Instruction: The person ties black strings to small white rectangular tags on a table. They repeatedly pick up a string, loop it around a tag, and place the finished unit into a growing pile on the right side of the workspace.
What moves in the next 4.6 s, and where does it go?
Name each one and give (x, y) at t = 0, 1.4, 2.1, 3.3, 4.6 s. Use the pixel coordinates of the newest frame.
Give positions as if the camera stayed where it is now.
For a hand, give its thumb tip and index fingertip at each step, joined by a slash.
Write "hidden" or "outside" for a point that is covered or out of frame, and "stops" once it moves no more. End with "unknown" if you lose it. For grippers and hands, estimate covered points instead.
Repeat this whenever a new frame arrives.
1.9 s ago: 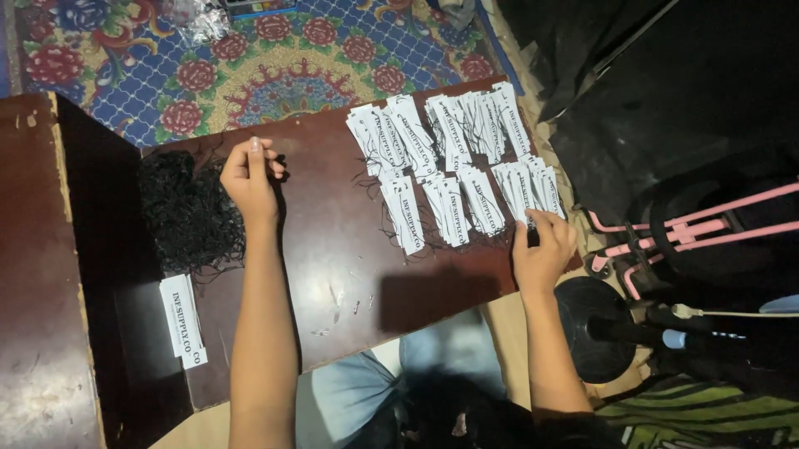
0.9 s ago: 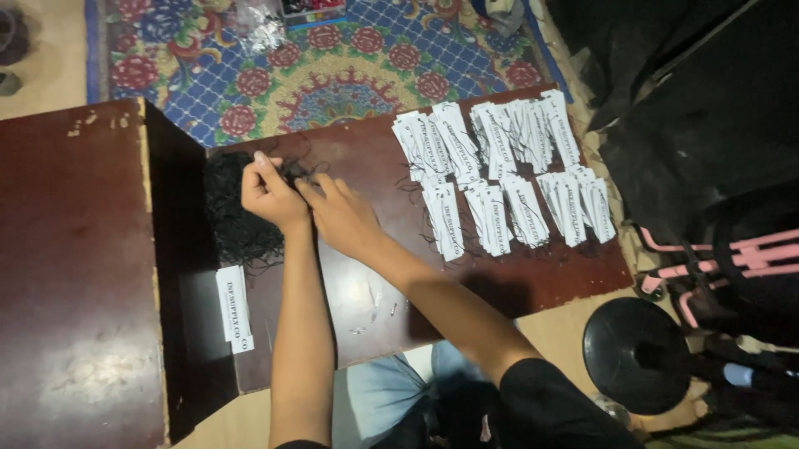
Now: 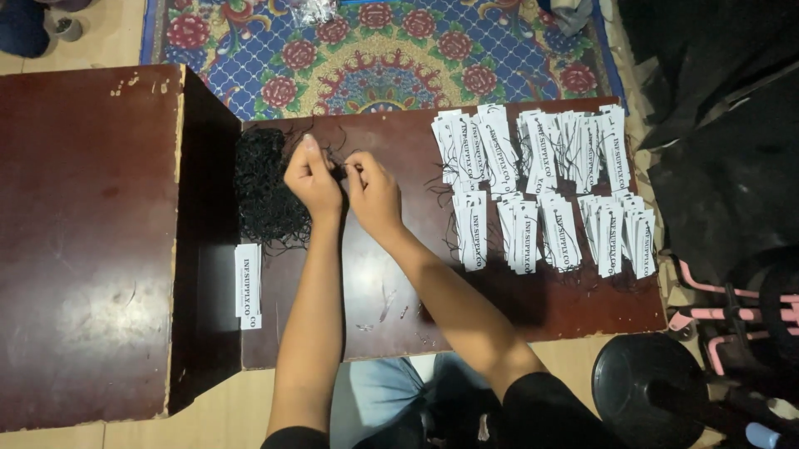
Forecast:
black string: (342, 166) (368, 147) (372, 145) (351, 150) (366, 149)
left hand: (308, 137)/(329, 165) (359, 138)/(367, 148) (368, 144)/(371, 145) (310, 135)/(325, 146) (362, 142)/(358, 173)
right hand: (352, 167)/(347, 164) (379, 150)/(377, 141) (378, 152)/(379, 139) (380, 148)/(375, 143) (371, 153)/(368, 153)

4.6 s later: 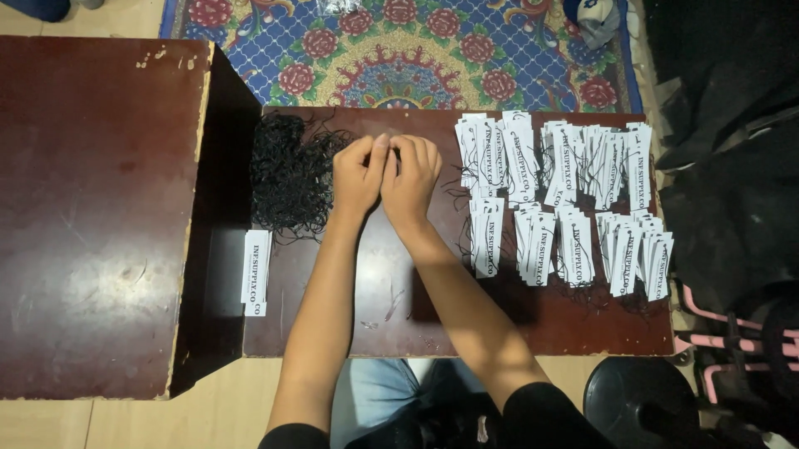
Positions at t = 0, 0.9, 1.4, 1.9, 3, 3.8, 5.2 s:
white printed tag: (256, 267) (256, 267) (256, 267) (256, 267) (252, 270) (261, 243) (401, 167)
black string: (388, 145) (353, 140) (343, 141) (349, 142) (372, 145) (375, 142) (388, 144)
left hand: (385, 138)/(378, 169) (330, 127)/(337, 119) (308, 129)/(313, 122) (312, 127)/(317, 124) (365, 135)/(367, 137) (363, 132)/(366, 133) (393, 143)/(396, 143)
right hand: (393, 150)/(390, 150) (403, 166)/(389, 175) (410, 172)/(402, 184) (403, 159)/(398, 159) (261, 288)/(254, 231) (260, 223)/(254, 207) (405, 148)/(409, 129)

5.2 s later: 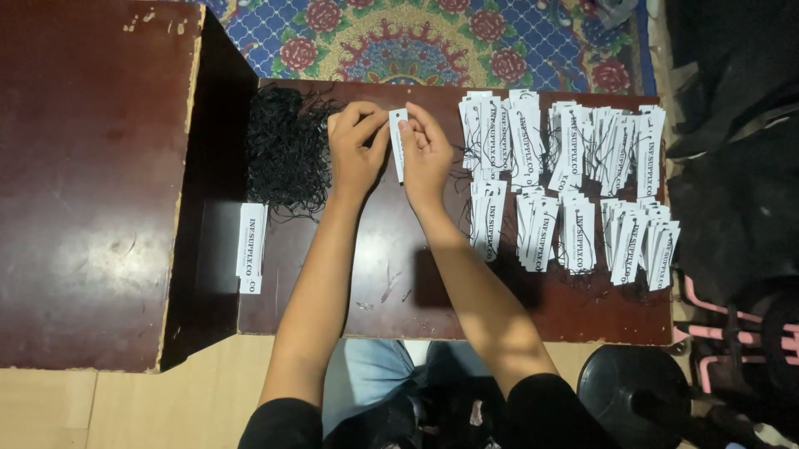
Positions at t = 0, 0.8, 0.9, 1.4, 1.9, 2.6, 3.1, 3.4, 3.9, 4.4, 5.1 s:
white printed tag: (399, 145) (399, 140) (400, 140) (403, 128) (399, 127) (397, 126) (399, 125) (397, 124) (395, 126) (399, 129) (400, 135)
right hand: (404, 125)/(409, 105) (406, 125)/(404, 112) (408, 125)/(406, 112) (403, 126)/(405, 112) (396, 128)/(399, 113) (402, 129)/(400, 116) (405, 129)/(402, 117) (401, 129)/(401, 115) (399, 126)/(398, 114) (411, 126)/(400, 114) (409, 126)/(405, 122)

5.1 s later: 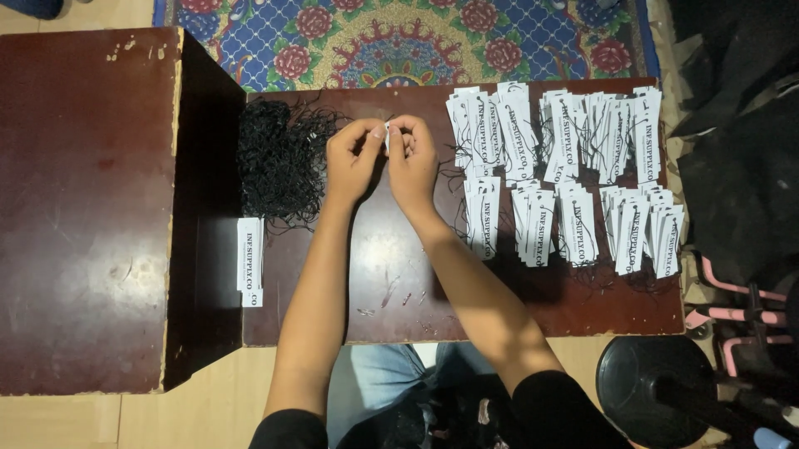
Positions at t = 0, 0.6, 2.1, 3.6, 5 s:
white printed tag: (387, 137) (362, 132) (354, 125) (341, 129) (339, 112)
black string: (385, 125) (382, 123) (385, 148) (364, 145) (375, 129)
left hand: (379, 127)/(389, 131) (332, 112)/(343, 115) (323, 108)/(326, 107) (307, 113)/(317, 111) (354, 114)/(345, 119)
right hand: (396, 128)/(391, 124) (424, 131)/(417, 131) (366, 144)/(373, 134) (367, 142)/(365, 142) (377, 135)/(384, 120)

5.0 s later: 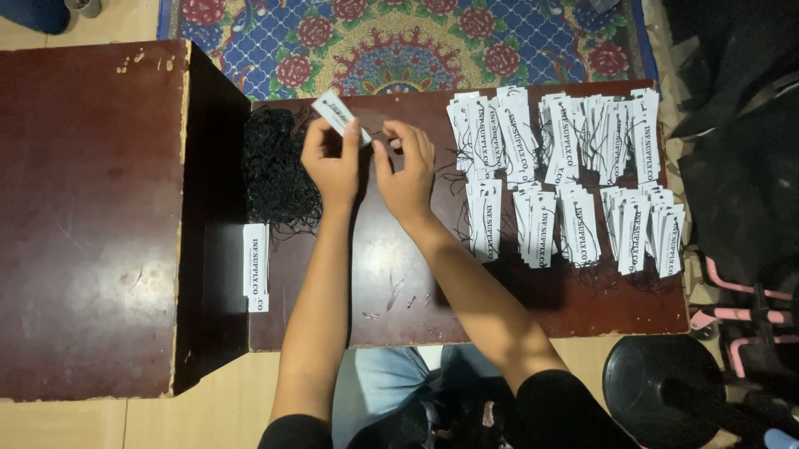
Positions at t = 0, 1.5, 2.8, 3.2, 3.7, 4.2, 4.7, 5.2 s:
white printed tag: (341, 118) (598, 43) (643, 127) (640, 136) stops
black string: (377, 135) (599, 86) (636, 128) hidden hidden hidden hidden hidden
black string: hidden hidden hidden hidden (342, 164) (362, 151) (370, 138) (376, 135)
left hand: (356, 120)/(347, 125) (342, 123)/(362, 119) (352, 116)/(365, 120) (280, 131)/(317, 138) (288, 125)/(325, 137) (348, 121)/(356, 151) (353, 124)/(361, 155) (367, 129)/(370, 160)
right hand: (379, 140)/(385, 125) (589, 95)/(604, 73) (613, 141)/(626, 138) (388, 181)/(384, 164) (347, 167)/(348, 163) (365, 153)/(364, 148) (384, 139)/(383, 130) (391, 138)/(385, 132)

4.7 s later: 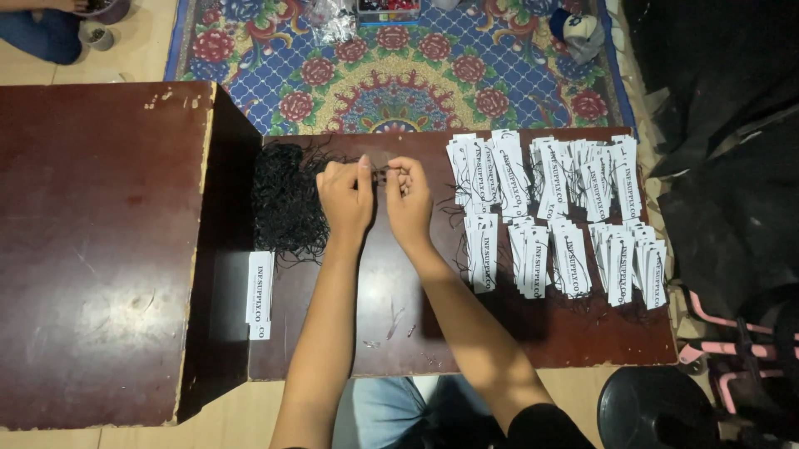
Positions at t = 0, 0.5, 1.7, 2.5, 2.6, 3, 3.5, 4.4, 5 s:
white printed tag: (260, 287) (260, 287) (260, 287) (260, 287) (260, 287) (259, 296) (279, 266) (407, 186) (402, 185)
black string: (380, 172) (385, 169) (355, 166) (378, 165) (383, 164) (380, 170) (385, 166) (389, 169) (384, 178)
left hand: (365, 159)/(370, 187) (378, 164)/(379, 192) (340, 154)/(348, 153) (367, 154)/(374, 152) (372, 156)/(378, 156) (367, 159)/(376, 160) (376, 159)/(385, 161) (394, 165)/(395, 160) (399, 175)/(404, 167)
right hand: (393, 173)/(392, 165) (399, 173)/(394, 167) (355, 237)/(367, 251) (320, 223)/(331, 225) (297, 232)/(309, 238) (261, 297)/(263, 265) (275, 255)/(267, 240) (399, 175)/(414, 157) (392, 176)/(407, 161)

